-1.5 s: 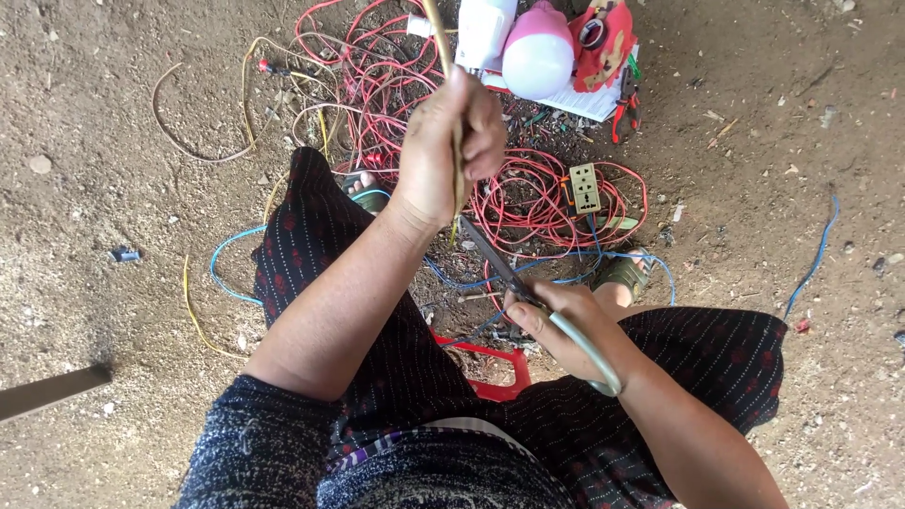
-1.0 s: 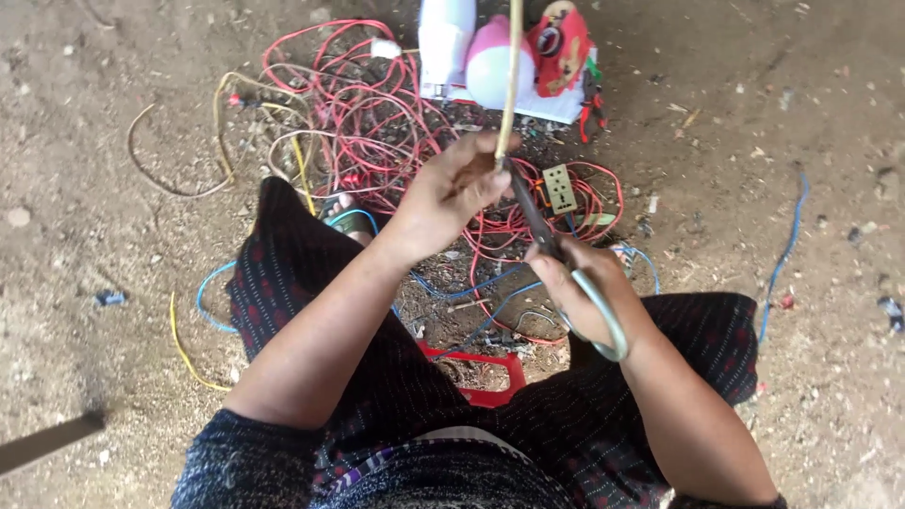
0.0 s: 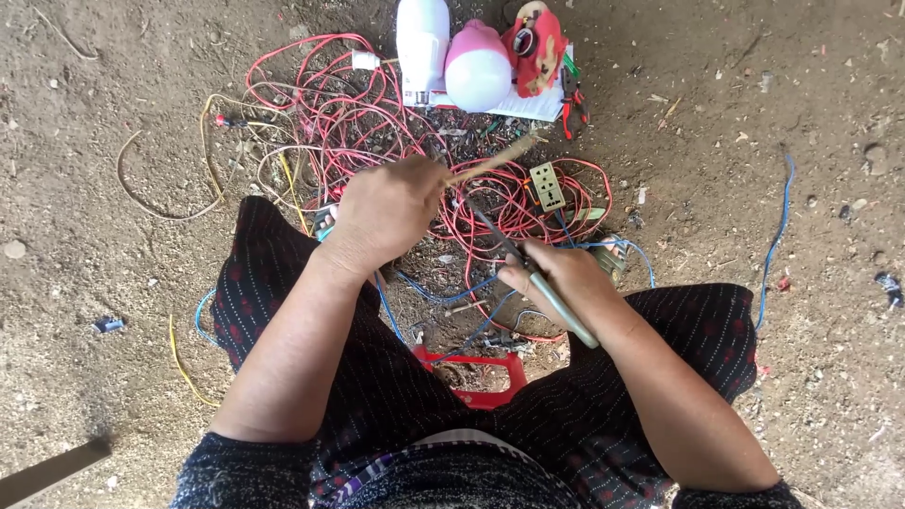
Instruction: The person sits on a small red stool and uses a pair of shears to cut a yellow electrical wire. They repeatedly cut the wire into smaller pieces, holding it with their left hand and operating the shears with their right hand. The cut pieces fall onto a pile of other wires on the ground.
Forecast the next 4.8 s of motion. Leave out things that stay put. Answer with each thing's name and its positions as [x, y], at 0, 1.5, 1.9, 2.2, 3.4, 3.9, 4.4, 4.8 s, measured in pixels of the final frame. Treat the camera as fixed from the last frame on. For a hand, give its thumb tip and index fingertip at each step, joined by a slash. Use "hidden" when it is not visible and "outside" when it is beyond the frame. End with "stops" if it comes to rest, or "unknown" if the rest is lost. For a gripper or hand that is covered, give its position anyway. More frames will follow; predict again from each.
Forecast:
shears with pale green handles: [526, 264] [532, 233] [527, 231] [522, 232] [512, 272] [513, 266] [521, 276] [508, 284]
short thick pale yellow wire: [506, 154] [496, 145] [490, 159] [493, 172] [459, 69] [483, 50] [523, 59] [551, 153]
left hand: [431, 178]/[442, 181] [464, 207]/[474, 213] [460, 203]/[467, 213] [453, 192]/[465, 193] [459, 188]/[465, 173] [468, 179]/[477, 167] [467, 187]/[483, 182] [425, 204]/[449, 210]
right hand: [512, 268]/[520, 270] [510, 249]/[530, 182] [512, 248]/[521, 187] [506, 247]/[518, 189] [539, 272]/[489, 259] [543, 273]/[485, 258] [522, 284]/[496, 287] [495, 285]/[503, 272]

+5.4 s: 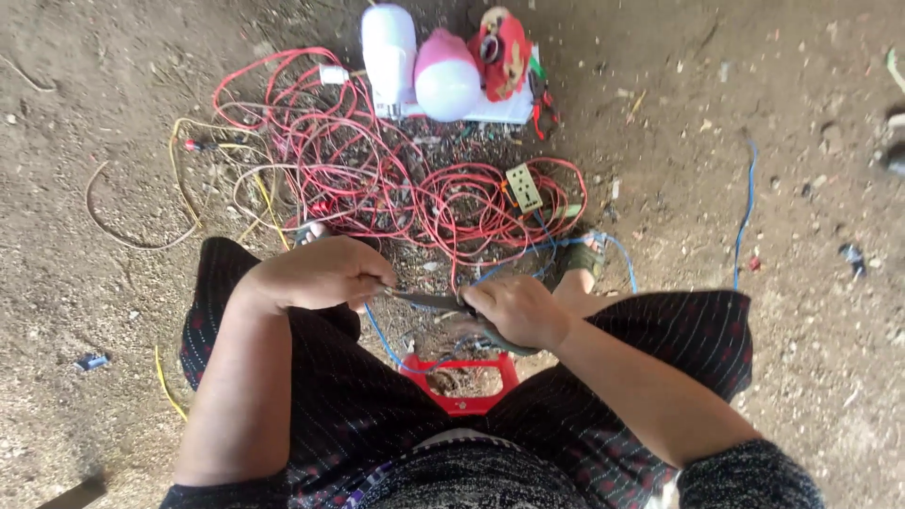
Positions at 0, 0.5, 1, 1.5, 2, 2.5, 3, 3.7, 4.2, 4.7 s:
shears with pale green handles: [468, 308] [499, 283] [561, 225] [444, 271] [440, 270] [448, 271] [457, 290] [465, 299] [486, 256] [481, 242]
short thick pale yellow wire: [462, 222] [441, 257] [363, 154] [397, 117] [412, 100] [439, 87] [455, 104] [480, 171] [431, 165] [451, 172]
left hand: [377, 281]/[385, 298] [393, 225]/[414, 230] [366, 192]/[380, 181] [387, 202]/[401, 191] [388, 191]/[409, 178] [401, 190]/[419, 176] [400, 202]/[419, 206] [367, 221]/[394, 211] [386, 209]/[400, 200] [395, 224]/[410, 220]
right hand: [458, 329]/[472, 299] [489, 269]/[489, 267] [507, 249]/[566, 191] [482, 270]/[418, 277] [482, 258]/[419, 280] [501, 266]/[419, 276] [493, 276]/[429, 304] [494, 270]/[445, 325] [456, 331]/[473, 207] [457, 261]/[462, 194]

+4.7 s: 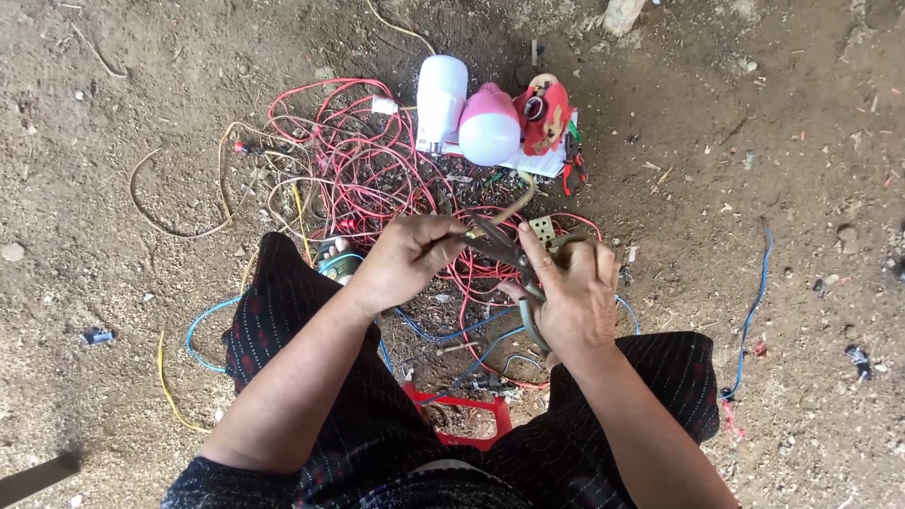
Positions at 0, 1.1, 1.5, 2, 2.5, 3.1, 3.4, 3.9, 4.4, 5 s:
shears with pale green handles: [527, 273] [509, 293] [567, 256] [595, 255] [604, 239] [628, 245] [566, 266] [539, 267] [544, 277] [540, 284]
short thick pale yellow wire: [518, 205] [484, 270] [510, 259] [542, 239] [556, 255] [580, 222] [542, 169] [516, 142] [504, 154] [498, 171]
left hand: [458, 243]/[470, 242] [457, 257]/[464, 272] [454, 252]/[467, 263] [460, 226]/[472, 219] [487, 288]/[499, 297] [489, 256]/[506, 264] [485, 243]/[500, 244] [478, 237]/[490, 235] [483, 242]/[486, 255] [485, 240]/[488, 250]
right hand: [500, 287]/[519, 226] [501, 290]/[503, 246] [528, 268]/[549, 219] [565, 249]/[596, 217] [571, 245]/[616, 208] [586, 232]/[644, 197] [524, 296]/[573, 209] [506, 298]/[535, 217] [516, 286]/[544, 225] [514, 294]/[535, 241]

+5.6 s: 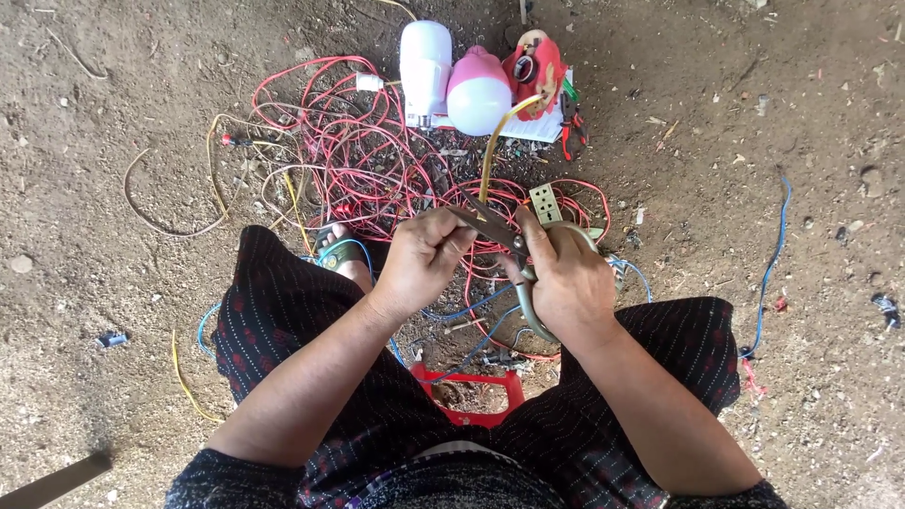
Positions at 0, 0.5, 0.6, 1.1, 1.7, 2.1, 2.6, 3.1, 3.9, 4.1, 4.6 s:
shears with pale green handles: [522, 254] [529, 254] [536, 231] [585, 198] [616, 211] [626, 202] [593, 200] [586, 202] [491, 287] stops
short thick pale yellow wire: [492, 141] [508, 165] [509, 158] [553, 198] [601, 198] [605, 199] [566, 206] [562, 205] [449, 99] [432, 92] [430, 79]
left hand: [466, 230]/[475, 234] [463, 228]/[474, 229] [460, 222]/[471, 223] [499, 256]/[499, 256] [507, 272]/[523, 281] [508, 270]/[520, 272] [509, 272]/[527, 270] [517, 278]/[531, 289] [433, 205]/[459, 191] [425, 208]/[447, 189] [433, 204]/[450, 187]
right hand: [504, 253]/[524, 202] [511, 253]/[517, 215] [511, 260]/[522, 209] [549, 227]/[547, 183] [561, 233]/[577, 197] [584, 215]/[591, 191] [560, 213]/[561, 201] [558, 212]/[551, 204] [587, 312]/[451, 287] [578, 288]/[450, 287] [576, 279]/[448, 283]

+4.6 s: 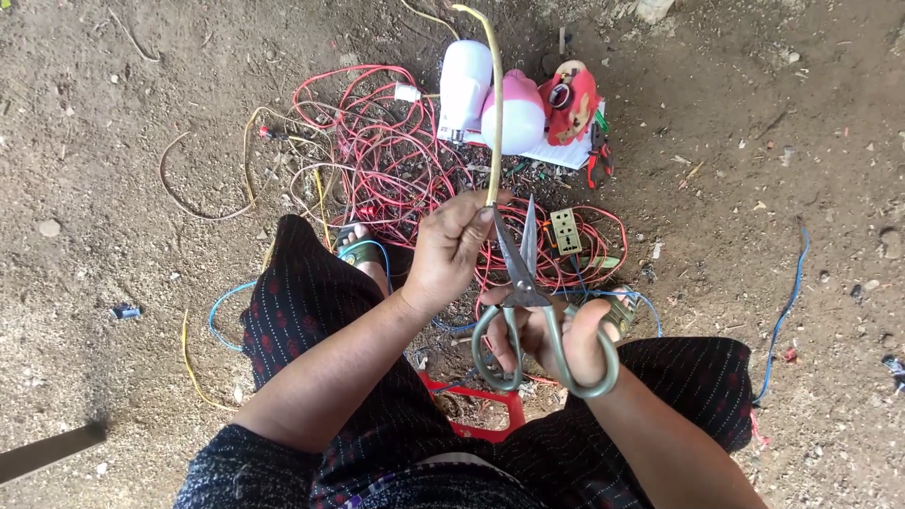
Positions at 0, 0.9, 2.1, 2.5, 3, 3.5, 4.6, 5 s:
shears with pale green handles: [527, 294] [553, 324] [546, 332] [551, 323] [543, 310] [554, 310] [551, 328] [541, 332]
short thick pale yellow wire: [499, 92] [530, 107] [575, 163] [574, 146] [558, 128] [557, 127] [536, 124] [593, 146]
left hand: [483, 212]/[501, 198] [509, 237]/[525, 225] [492, 246]/[511, 249] [510, 231]/[530, 226] [512, 222]/[528, 224] [525, 227]/[544, 219] [506, 242]/[526, 243] [484, 239]/[503, 240]
right hand: [618, 302]/[485, 291] [599, 310]/[512, 355] [563, 323]/[519, 352] [590, 327]/[513, 330] [592, 353]/[508, 303] [629, 316]/[515, 299] [571, 320]/[519, 344] [553, 324]/[515, 353]

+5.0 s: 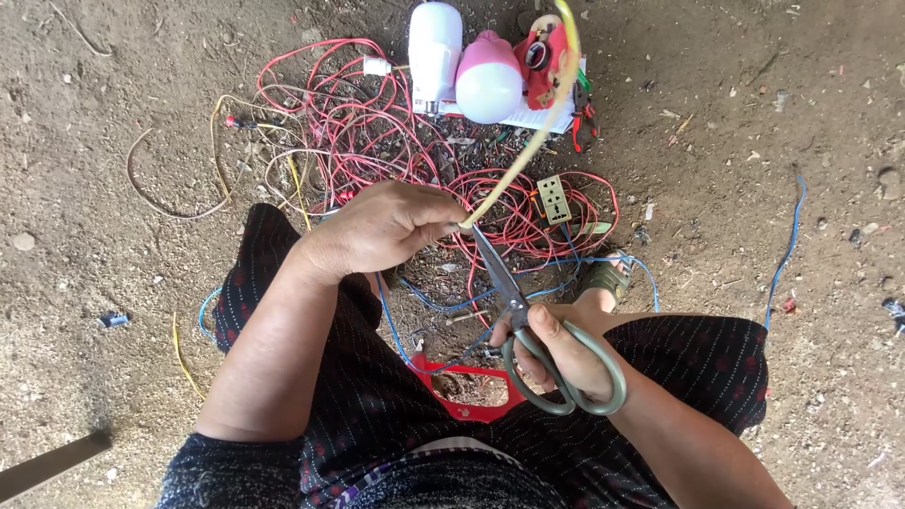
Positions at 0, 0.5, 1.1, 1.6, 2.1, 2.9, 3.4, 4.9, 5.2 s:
shears with pale green handles: [520, 315] [545, 286] [552, 261] [548, 266] [544, 273] [563, 258] [555, 262] [542, 248] [544, 249]
short thick pale yellow wire: [554, 116] [506, 160] [523, 178] [518, 188] [498, 223] [513, 152] [501, 152] [506, 172] [502, 174]
left hand: [449, 225]/[470, 224] [441, 192]/[450, 189] [453, 205]/[459, 206] [453, 214]/[459, 216] [447, 221]/[454, 225] [525, 225]/[505, 205] [516, 217]/[516, 220] [519, 230]/[504, 231] [517, 228]/[501, 229]
right hand: [531, 306]/[496, 339] [517, 317]/[518, 262] [518, 306]/[548, 215] [520, 289]/[543, 217] [529, 298]/[541, 236] [537, 262]/[547, 239] [531, 274]/[541, 240] [516, 250]/[552, 213] [521, 250]/[550, 219]

